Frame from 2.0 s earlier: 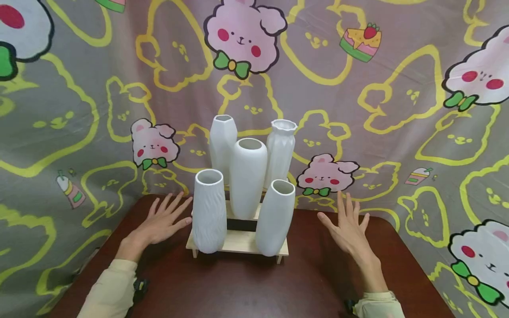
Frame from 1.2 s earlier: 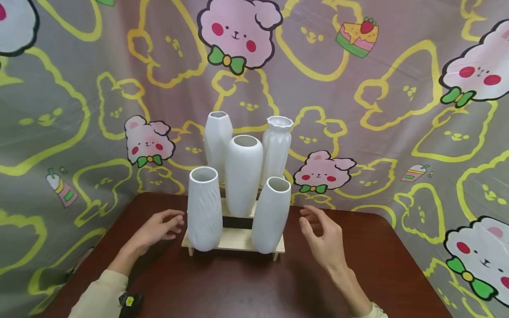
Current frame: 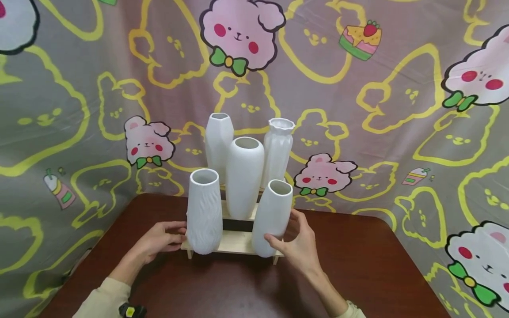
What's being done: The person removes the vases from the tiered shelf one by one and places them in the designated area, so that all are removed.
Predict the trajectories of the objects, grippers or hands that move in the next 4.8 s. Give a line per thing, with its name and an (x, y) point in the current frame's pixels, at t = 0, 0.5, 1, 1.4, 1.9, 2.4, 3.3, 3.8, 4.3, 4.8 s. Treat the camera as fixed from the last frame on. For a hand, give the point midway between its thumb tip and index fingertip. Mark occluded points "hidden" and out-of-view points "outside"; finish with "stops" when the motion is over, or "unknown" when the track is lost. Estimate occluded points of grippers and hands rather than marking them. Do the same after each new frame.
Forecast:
smooth white tapered vase: (272, 219) (273, 221) (288, 224) (311, 226) (343, 223) (364, 213) (382, 211) stops
right hand: (275, 224) (277, 225) (291, 230) (315, 231) (347, 228) (371, 217) (387, 213) (387, 222) (379, 229) (332, 223)

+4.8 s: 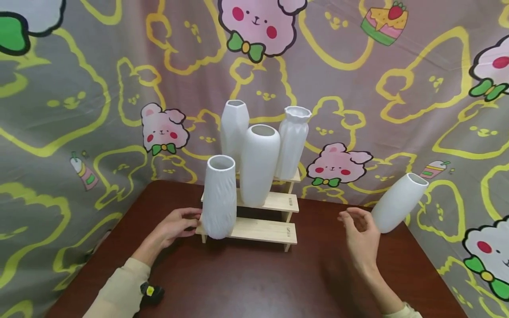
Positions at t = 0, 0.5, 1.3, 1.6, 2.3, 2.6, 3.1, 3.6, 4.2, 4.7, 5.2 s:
white vase with wavy texture: (219, 198) (219, 198) (219, 197) (219, 197) (219, 198) (223, 202) (249, 212) (288, 211) (328, 207) (359, 192) (367, 188)
right hand: (346, 212) (292, 208) (228, 207) (220, 208) (218, 209) (222, 212) (248, 222) (285, 224) (324, 218) (352, 201) (359, 194)

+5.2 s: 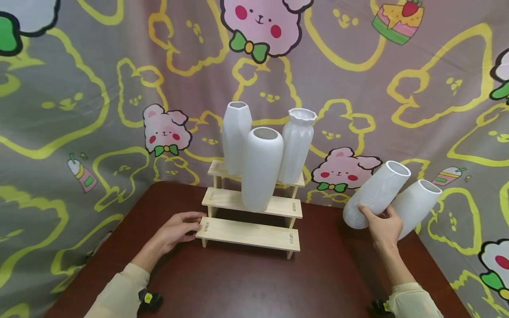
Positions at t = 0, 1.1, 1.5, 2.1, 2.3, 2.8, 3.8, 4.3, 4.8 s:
right hand: (366, 202) (368, 210) (373, 208) (378, 198) (362, 196) (310, 194) (259, 186) stops

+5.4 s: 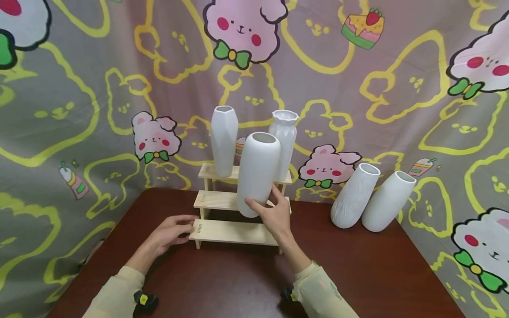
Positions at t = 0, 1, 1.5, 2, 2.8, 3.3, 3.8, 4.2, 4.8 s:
tall white round-shouldered vase: (258, 174) (296, 178) (313, 174) (322, 181) (322, 193) (323, 194) (319, 193) stops
left hand: (195, 223) (196, 224) (195, 224) (195, 223) (195, 223) (195, 224) (196, 223) (192, 212) (211, 218)
right hand: (253, 189) (290, 195) (306, 190) (317, 194) (320, 204) (320, 206) (317, 205) (324, 196) (329, 177)

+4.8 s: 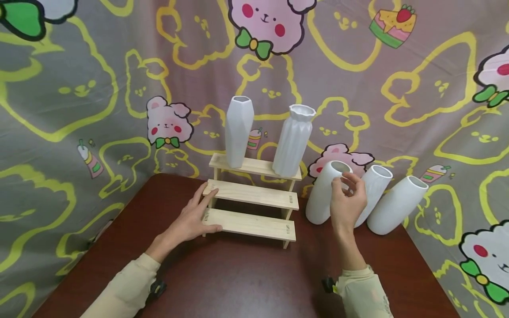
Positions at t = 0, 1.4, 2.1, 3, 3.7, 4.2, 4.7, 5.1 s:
white ribbed vase with ruffled rim: (293, 141) (293, 142) (292, 141) (301, 149) (336, 183) (364, 203) (375, 216) (379, 222)
right hand: (342, 176) (288, 149) (286, 151) (293, 161) (326, 195) (353, 217) (366, 227) (372, 232)

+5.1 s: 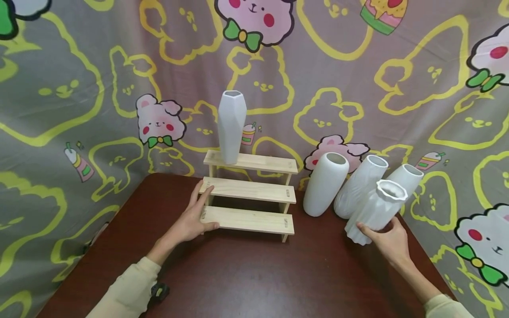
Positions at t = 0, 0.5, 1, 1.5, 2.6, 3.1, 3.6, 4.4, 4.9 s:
right hand: (370, 221) (370, 222) (370, 224) (373, 224) (356, 212) (308, 191) (274, 172) (241, 150) (229, 148)

